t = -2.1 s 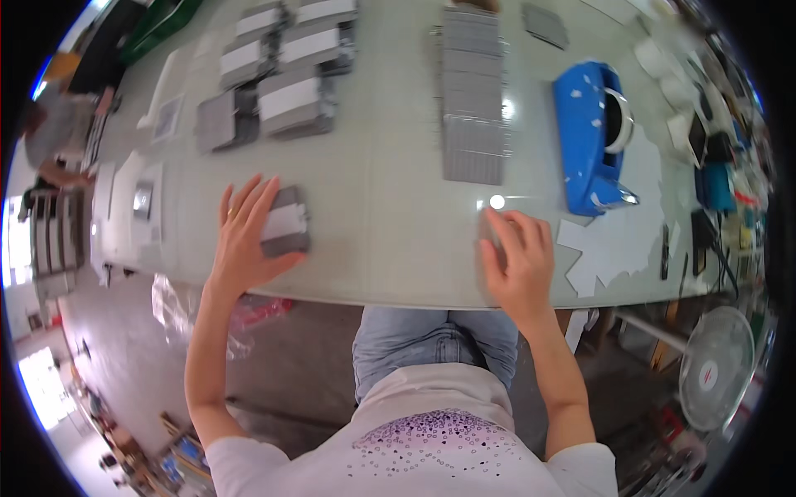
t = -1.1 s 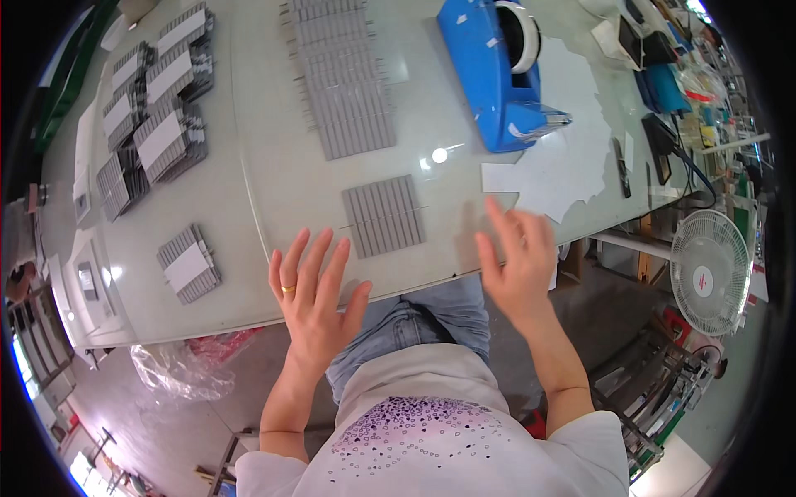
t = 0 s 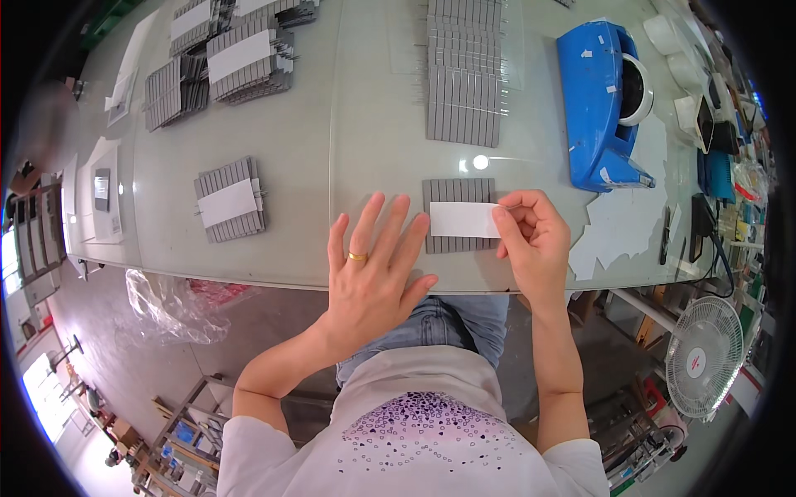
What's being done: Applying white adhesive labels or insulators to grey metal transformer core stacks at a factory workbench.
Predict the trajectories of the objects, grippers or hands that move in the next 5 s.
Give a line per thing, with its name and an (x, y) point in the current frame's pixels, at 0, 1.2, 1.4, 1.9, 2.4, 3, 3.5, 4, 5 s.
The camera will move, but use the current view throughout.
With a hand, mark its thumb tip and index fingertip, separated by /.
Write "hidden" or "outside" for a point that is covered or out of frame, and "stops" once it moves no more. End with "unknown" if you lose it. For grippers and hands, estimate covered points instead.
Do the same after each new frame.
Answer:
grey ribbed sheet: (460, 215) (460, 215) (460, 215) (460, 215) (460, 215) (460, 215) (460, 215) (460, 215) (441, 282)
white rectangular label: (465, 220) (460, 217) (460, 217) (460, 217) (460, 217) (460, 217) (460, 217) (460, 217) (446, 285)
thin clear tape strip: hidden (618, 166) (615, 198) (612, 214) (465, 280) (456, 235) (459, 235) (454, 235) hidden
left hand: (426, 277)/(423, 223) (600, 247)/(601, 214) (601, 192)/(605, 190) (614, 195)/(610, 194) (440, 295)/(435, 289) (430, 239)/(422, 245) (424, 242)/(410, 227) (407, 270)/(418, 240) (417, 294)/(435, 274)
right hand: (499, 212)/(502, 207) (632, 174)/(628, 170) (625, 230)/(624, 227) (615, 235)/(616, 234) (495, 269)/(498, 264) (484, 237)/(496, 240) (500, 238)/(509, 232) (424, 283)/(432, 239) (528, 251)/(547, 214)

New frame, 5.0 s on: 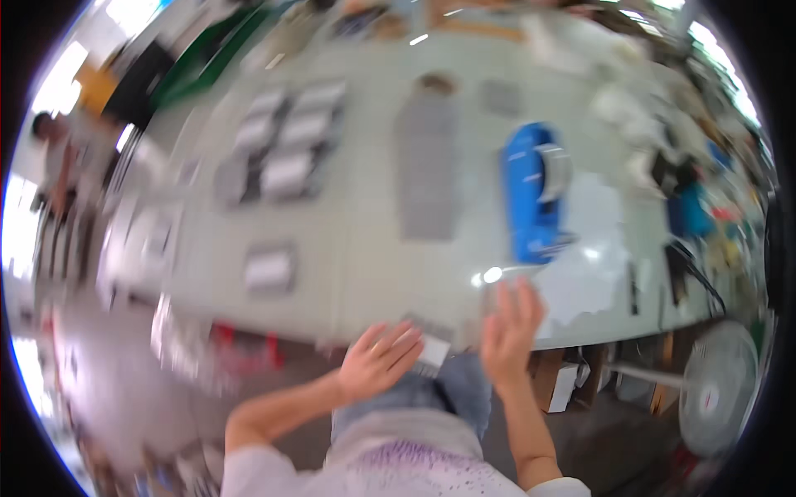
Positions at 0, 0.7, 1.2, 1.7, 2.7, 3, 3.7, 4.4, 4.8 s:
grey ribbed sheet: (420, 345) (272, 265) stops
grey ribbed sheet: (428, 209) (428, 209) (435, 256) (438, 288) stops
white rectangular label: (424, 348) (269, 264) stops
white rectangular label: hidden hidden (537, 308) (529, 334) (445, 293) (439, 291) stops
thin clear tape strip: hidden hidden hidden hidden hidden hidden hidden (560, 266) (529, 309)
left hand: (404, 360)/(417, 341) (261, 306)/(263, 272) (380, 326)/(380, 289) (409, 333)/(412, 302) (416, 332)/(413, 303) (417, 335)/(412, 302) (451, 353)/(449, 315) (558, 252)/(559, 252) (523, 306)/(515, 290)
right hand: (493, 320)/(503, 288) (444, 287)/(448, 255) (438, 317)/(440, 285) (534, 364)/(540, 349) (474, 294)/(474, 285) (466, 292)/(467, 284) (581, 235)/(581, 227) (562, 288)/(564, 288) (534, 322)/(535, 325)

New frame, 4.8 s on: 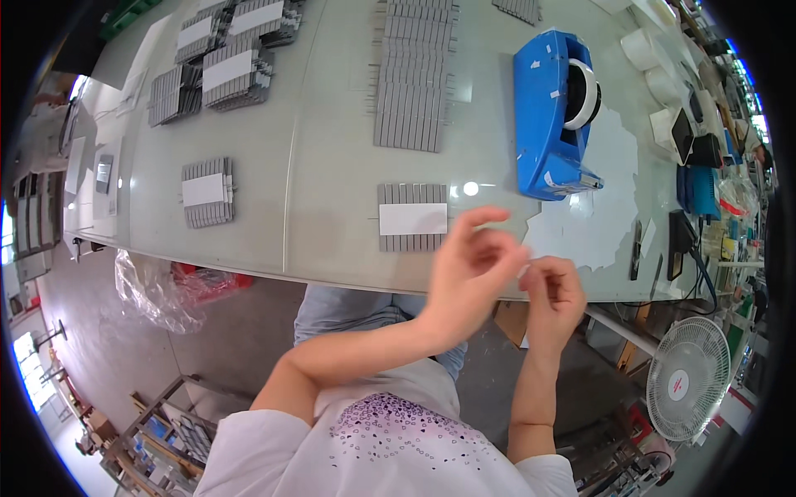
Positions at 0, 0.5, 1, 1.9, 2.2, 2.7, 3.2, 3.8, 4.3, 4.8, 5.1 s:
grey ribbed sheet: (413, 217) (413, 217) (413, 217) (413, 217) (413, 217) (413, 217) (413, 217) (410, 215) (226, 210) (207, 190) (207, 190)
white rectangular label: (413, 219) (413, 219) (413, 219) (413, 219) (413, 219) (413, 219) (413, 219) (414, 217) (227, 208) (205, 189) (205, 189)
thin clear tape strip: (527, 260) (434, 256) (439, 265) (420, 246) (415, 234) (412, 235) (412, 235) hidden hidden hidden hidden
left hand: (521, 254)/(513, 231) (410, 283)/(413, 278) unknown
right hand: (528, 271)/(529, 275) (453, 265)/(456, 261) (448, 269)/(451, 265) (445, 250)/(456, 248) (439, 239)/(453, 241) (458, 252)/(463, 234) (394, 277)/(397, 239) (479, 278)/(487, 242) (460, 262)/(460, 224) (447, 198)/(446, 168) (463, 131)/(466, 129)

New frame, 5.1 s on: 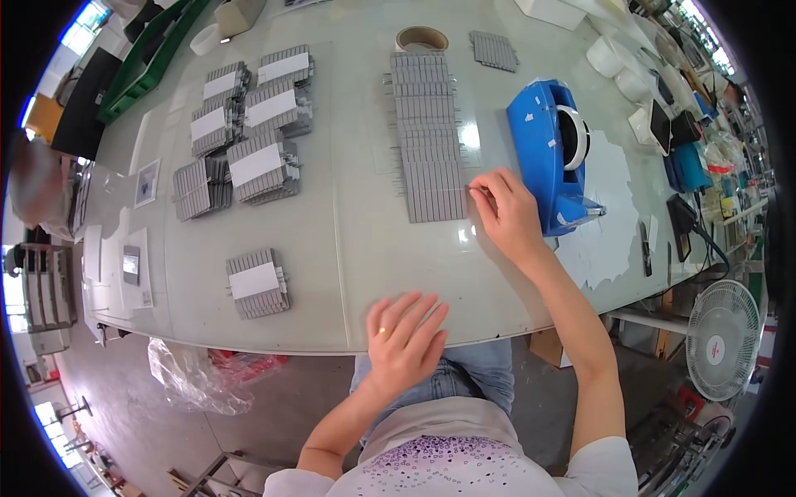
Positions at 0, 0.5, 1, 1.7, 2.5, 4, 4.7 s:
grey ribbed sheet: (437, 191) (437, 191) (437, 189) (468, 240) (461, 291) stops
white rectangular label: hidden hidden hidden hidden (554, 296) (465, 293) (460, 294)
left hand: (433, 328)/(438, 305) (436, 321)/(443, 304) (436, 319)/(442, 303) (435, 316)/(436, 291) (440, 337)/(418, 293) (435, 338)/(431, 303) (564, 250)/(569, 239)
right hand: (478, 190)/(481, 189) (477, 190)/(479, 188) (473, 190)/(476, 190) (500, 255)/(505, 256) (549, 322)/(548, 315) (499, 285)/(502, 274) (592, 233)/(592, 232)

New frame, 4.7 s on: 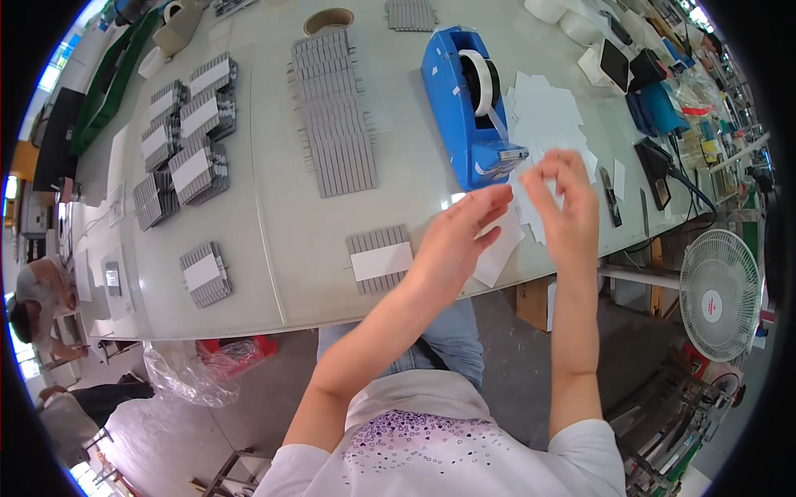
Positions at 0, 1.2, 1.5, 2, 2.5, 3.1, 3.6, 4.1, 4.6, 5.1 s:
grey ribbed sheet: (381, 258) (381, 258) (381, 258) (381, 258) (381, 258) (381, 258) (381, 258) (381, 258) (381, 258) (360, 325)
white rectangular label: (382, 261) (382, 261) (382, 261) (382, 261) (382, 261) (382, 261) (382, 261) (382, 261) (382, 261) (363, 327)
thin clear tape strip: (515, 162) (395, 321) (404, 309) (405, 302) (403, 302) (392, 275) (393, 275) (389, 274) (389, 274) hidden
left hand: (489, 201)/(502, 190) (376, 335)/(366, 333) (380, 322)/(372, 322) (403, 311)/(400, 310) (400, 311)/(395, 315) (371, 285)/(364, 288) (371, 285)/(348, 275) (365, 311)/(367, 285) (372, 310)/(366, 273) (353, 331)/(357, 319)
right hand: (523, 178)/(525, 178) (418, 316)/(419, 310) (425, 302)/(431, 297) (412, 299)/(416, 297) (409, 300)/(416, 298) (417, 273)/(426, 275) (429, 272)/(437, 257) (381, 314)/(378, 281) (447, 294)/(447, 260) (399, 242)/(384, 203)

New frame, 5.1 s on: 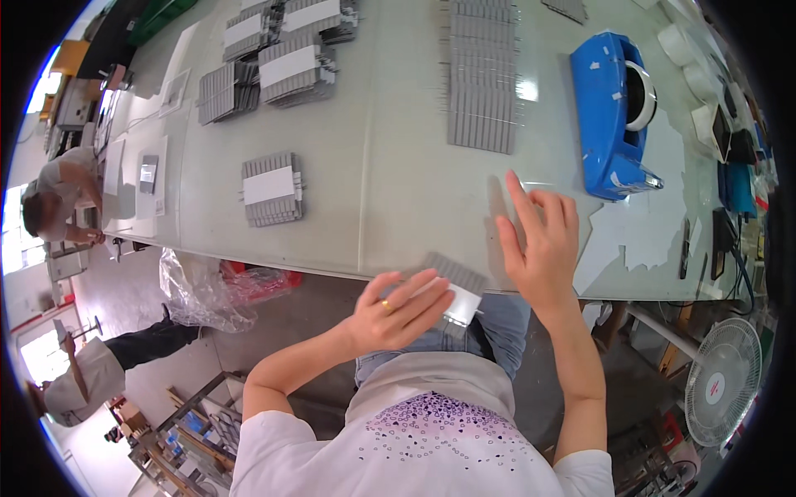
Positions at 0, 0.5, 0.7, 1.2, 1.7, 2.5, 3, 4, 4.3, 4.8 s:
grey ribbed sheet: (448, 296) (278, 185) stops
grey ribbed sheet: (481, 118) (483, 179) (479, 223) stops
white rectangular label: (450, 299) (278, 180) stops
white rectangular label: hidden hidden hidden (620, 267) (561, 262) (481, 226) stops
thin clear tape strip: hidden hidden hidden hidden hidden hidden hidden (599, 260) (479, 295) (461, 260)
left hand: (426, 298)/(439, 287) (271, 212)/(272, 175) (298, 241)/(292, 198) (440, 267)/(441, 230) (442, 266)/(446, 232) (444, 271)/(448, 234) (507, 304)/(515, 272) (601, 246)/(596, 229) (448, 301)/(438, 295) (428, 255)/(427, 256)
right hand: (509, 222)/(513, 177) (495, 249)/(497, 211) (504, 300)/(528, 261) (608, 296)/(612, 289) (594, 275)/(600, 270) (513, 221)/(518, 221) (649, 182)/(650, 173) (601, 272)/(601, 271) (510, 296)/(510, 289) (490, 264)/(491, 262)

